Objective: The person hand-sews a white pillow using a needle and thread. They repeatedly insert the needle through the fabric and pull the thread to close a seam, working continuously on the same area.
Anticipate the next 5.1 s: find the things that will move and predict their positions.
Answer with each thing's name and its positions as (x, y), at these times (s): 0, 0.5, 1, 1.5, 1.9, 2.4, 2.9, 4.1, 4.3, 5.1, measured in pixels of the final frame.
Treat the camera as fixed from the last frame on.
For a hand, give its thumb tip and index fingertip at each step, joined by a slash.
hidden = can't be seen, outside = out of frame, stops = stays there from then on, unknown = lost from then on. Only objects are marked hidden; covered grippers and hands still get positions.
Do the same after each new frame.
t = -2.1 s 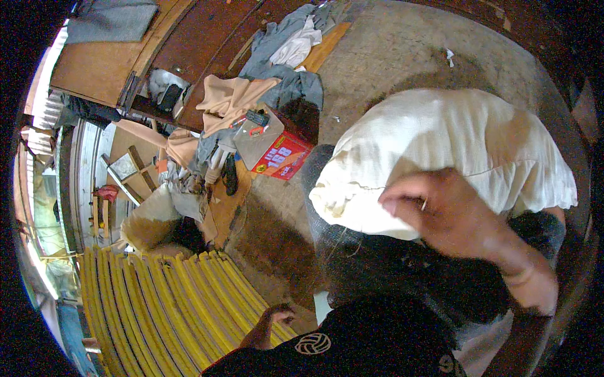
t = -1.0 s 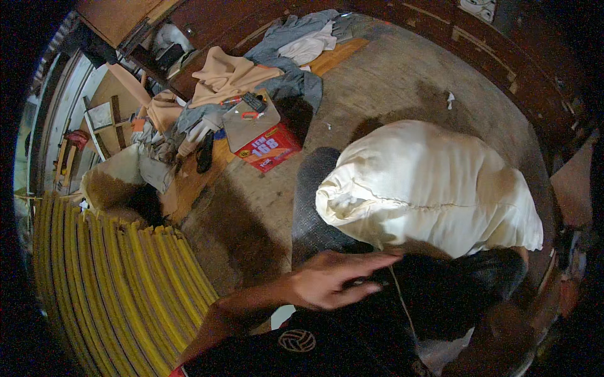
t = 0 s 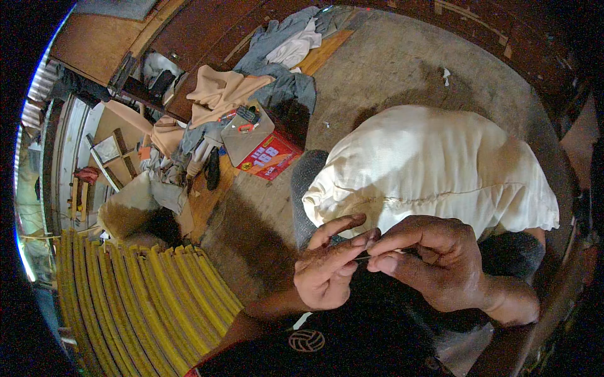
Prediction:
sewing needle with white thread: (366, 257) (377, 184) (371, 181) (369, 181) (363, 182) (356, 190) (358, 185) (357, 202) (357, 204) (263, 283)
left hand: (356, 266)/(365, 237) (354, 213)/(350, 207) (345, 200)/(325, 168) (338, 199)/(337, 184) (336, 197)/(334, 184) (339, 198)/(334, 181) (339, 217)/(336, 206) (347, 216)/(345, 211) (345, 220)/(345, 218) (279, 289)/(283, 283)
right hand: (377, 269)/(375, 253) (400, 183)/(392, 173) (390, 182)/(384, 178) (387, 185)/(382, 180) (382, 187)/(377, 182) (368, 183)/(366, 187) (373, 177)/(370, 176) (372, 177)/(367, 185) (370, 179)/(367, 184) (460, 160)/(434, 156)

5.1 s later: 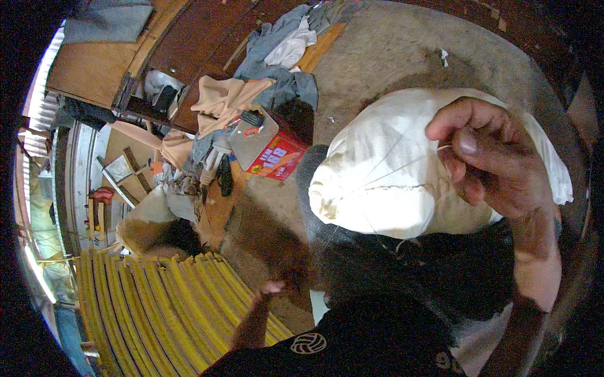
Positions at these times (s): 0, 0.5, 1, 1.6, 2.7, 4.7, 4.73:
white pillow: (429, 158) (429, 158) (429, 158) (437, 150) (441, 154) (513, 143) (513, 143)
sewing needle with white thread: (283, 283) (314, 241) (297, 285) (329, 236) (239, 226) (285, 258) (293, 258)
left hand: (299, 287)/(303, 281) (319, 238)/(309, 224) (298, 303)/(300, 298) (347, 237)/(338, 225) (189, 214)/(200, 228) (249, 244)/(264, 224) (254, 245)/(267, 225)
right hand: (452, 137)/(426, 137) (466, 173)/(449, 168) (397, 218)/(388, 213) (407, 201)/(404, 183) (423, 193)/(426, 183) (352, 285)/(332, 229) (353, 290)/(332, 242)

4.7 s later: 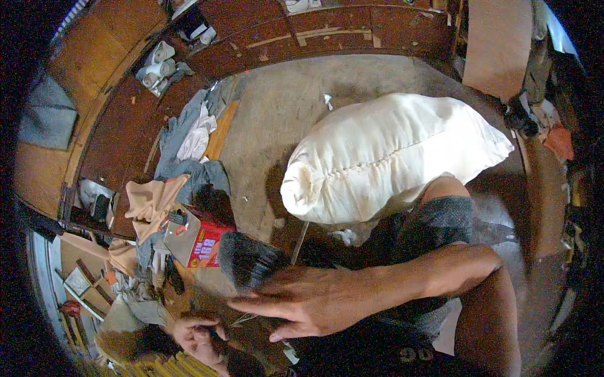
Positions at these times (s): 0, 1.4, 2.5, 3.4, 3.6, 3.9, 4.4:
white pillow: (391, 156) (391, 156) (391, 156) (372, 161) (381, 153) (383, 149) (386, 146)
sewing needle with white thread: (231, 324) (232, 277) (328, 219) (361, 112) (319, 143) (320, 165) (332, 160)
left hand: (198, 322)/(203, 305) (227, 295)/(233, 293) (322, 234)/(310, 213) (254, 169)/(259, 168) (251, 166)/(254, 165) (257, 168)/(261, 166) (282, 183)/(280, 173)
right hand: (275, 333)/(242, 303) (473, 80)/(465, 69) (336, 230)/(324, 212) (355, 125)/(346, 107) (330, 145)/(316, 140) (331, 181)/(319, 171) (336, 171)/(330, 162)

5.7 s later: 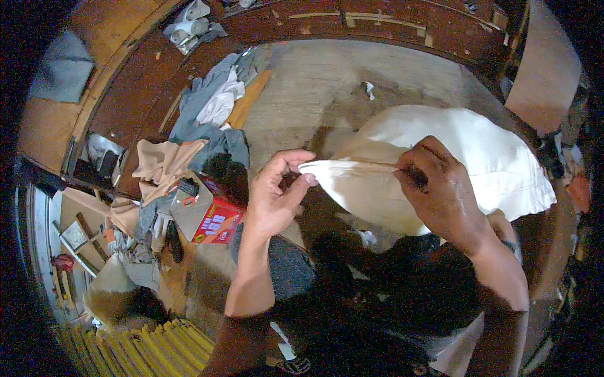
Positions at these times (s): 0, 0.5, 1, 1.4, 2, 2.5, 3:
white pillow: (439, 166) (440, 168) (443, 166) (450, 168) (452, 172) stops
sewing needle with white thread: (406, 172) (407, 172) (407, 173) (410, 174) (424, 159) (411, 151) (401, 158)
left hand: (317, 179)/(316, 159) (308, 166)/(311, 161) (314, 168)/(318, 163) (354, 193)/(354, 164) (361, 186)/(361, 180) stops
right hand: (409, 174)/(412, 169) (401, 179)/(400, 168) (404, 177)/(405, 170) (408, 177)/(409, 170) (419, 158)/(415, 150) (412, 149)/(405, 147) (413, 144)/(409, 148)

